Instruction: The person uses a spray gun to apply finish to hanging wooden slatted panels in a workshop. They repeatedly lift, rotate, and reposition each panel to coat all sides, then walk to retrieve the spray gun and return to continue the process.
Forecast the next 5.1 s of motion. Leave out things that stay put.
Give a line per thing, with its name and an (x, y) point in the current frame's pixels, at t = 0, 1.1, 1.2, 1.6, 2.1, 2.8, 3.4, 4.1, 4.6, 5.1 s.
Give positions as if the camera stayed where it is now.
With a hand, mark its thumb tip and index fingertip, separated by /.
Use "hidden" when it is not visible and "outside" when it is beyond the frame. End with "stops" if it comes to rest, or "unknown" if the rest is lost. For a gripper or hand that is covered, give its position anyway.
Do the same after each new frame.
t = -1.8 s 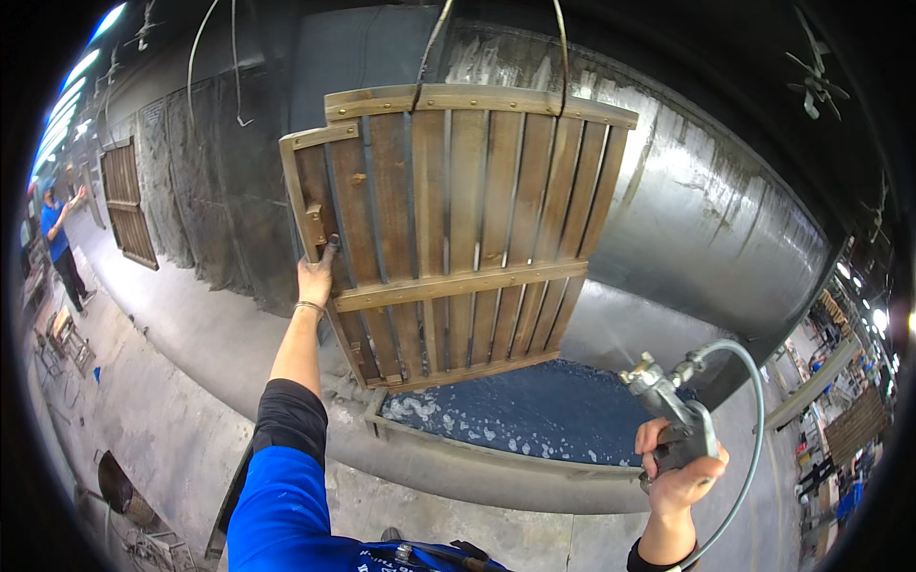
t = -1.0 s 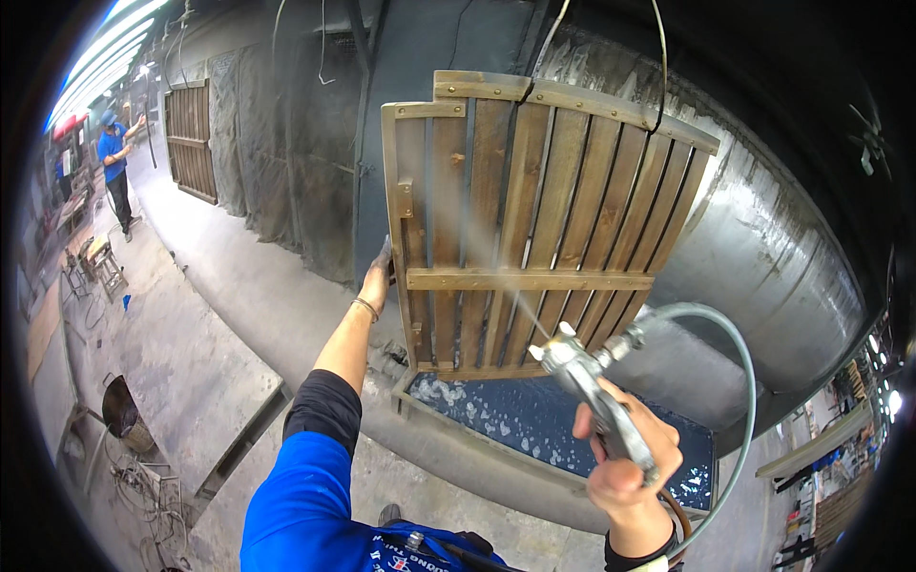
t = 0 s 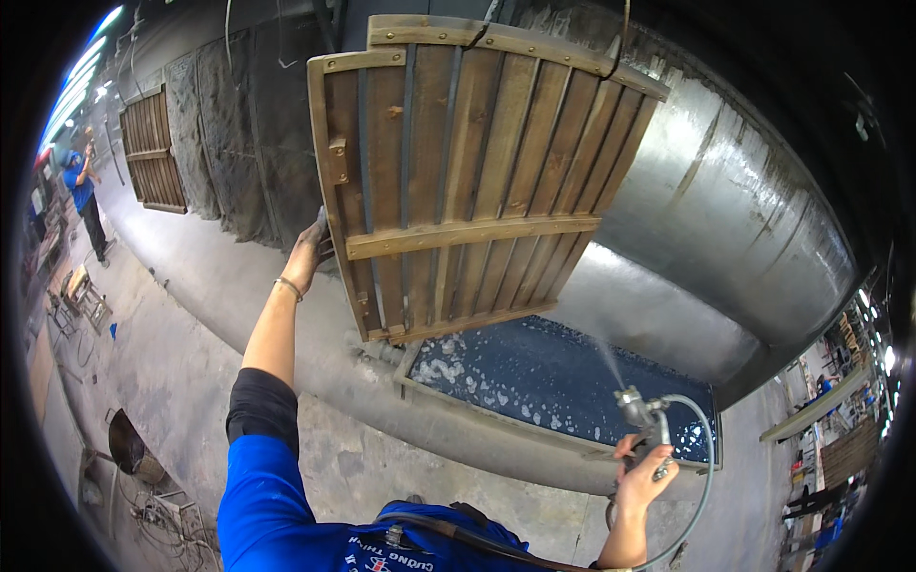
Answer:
wooden slatted panel: (469, 193) (461, 140) (455, 133) (451, 126) (454, 127) (451, 132) (464, 172) (428, 173) (407, 163) (392, 168)
metal spray gun with hose: (644, 423) (700, 10) outside outside outside (751, 365) (591, 482) (634, 384) (602, 384) (516, 431)
left hand: (320, 218)/(338, 216) (469, 290)/(437, 229) (471, 283)/(436, 221) (474, 281)/(437, 222) (480, 258)/(445, 206) (482, 253)/(446, 207) (510, 297)/(493, 243) (309, 215)/(281, 190) (291, 201)/(272, 167) (275, 220)/(261, 198)
right hand: (668, 445)/(630, 444) outside/(699, 40) outside/(655, 1) outside outside/(680, 21) (794, 389)/(743, 378) (594, 481)/(581, 488) (638, 407)/(619, 395) (582, 424)/(626, 382) (524, 435)/(499, 452)

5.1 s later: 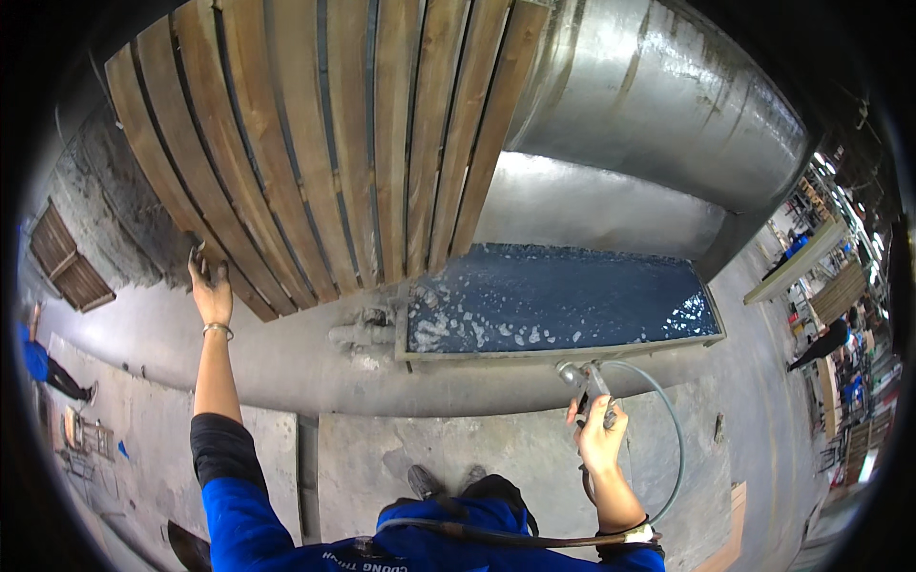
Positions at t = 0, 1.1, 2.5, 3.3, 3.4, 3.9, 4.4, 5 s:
wooden slatted panel: (329, 150) (320, 142) (303, 149) (286, 143) (286, 142) (270, 144) (260, 150) (249, 162)
metal spray gun with hose: (590, 388) (587, 295) (477, 357) (428, 274) (408, 250) (382, 357) (356, 396) (335, 378)
left hand: (221, 265)/(196, 248) (238, 295)/(208, 267) (222, 307)/(203, 275) (220, 317)/(206, 282) (219, 317)/(206, 282) (210, 322)/(198, 287) (206, 336)/(195, 299) (200, 341)/(196, 312)
right hand: (602, 389)/(579, 414) (596, 308)/(579, 281) (473, 372)/(477, 340) (459, 431)/(453, 251) (471, 447)/(463, 219) (377, 379)/(387, 340) (354, 414)/(357, 371) (350, 410)/(341, 358)

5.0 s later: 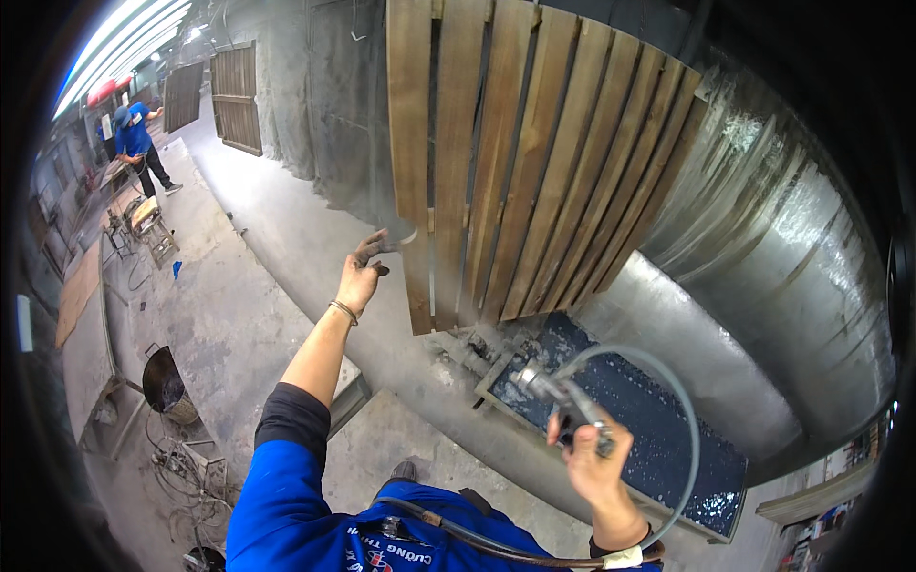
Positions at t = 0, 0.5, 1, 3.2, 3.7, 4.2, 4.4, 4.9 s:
wooden slatted panel: (527, 172) (458, 153) hidden hidden hidden hidden (456, 134) (459, 135)
metal spray gun with hose: (565, 399) (627, 455) hidden (593, 543) (581, 543) (578, 541) (608, 515) (695, 409)
left hand: (380, 271)/(394, 247) (374, 277)/(373, 257) (439, 275)/(437, 245) unknown
right hand: (580, 428)/(565, 385) (625, 463)/(624, 441) (748, 536)/(829, 408) (604, 538)/(567, 537) (592, 539)/(552, 540) (589, 535)/(567, 531) (603, 528)/(584, 522) (722, 417)/(690, 405)

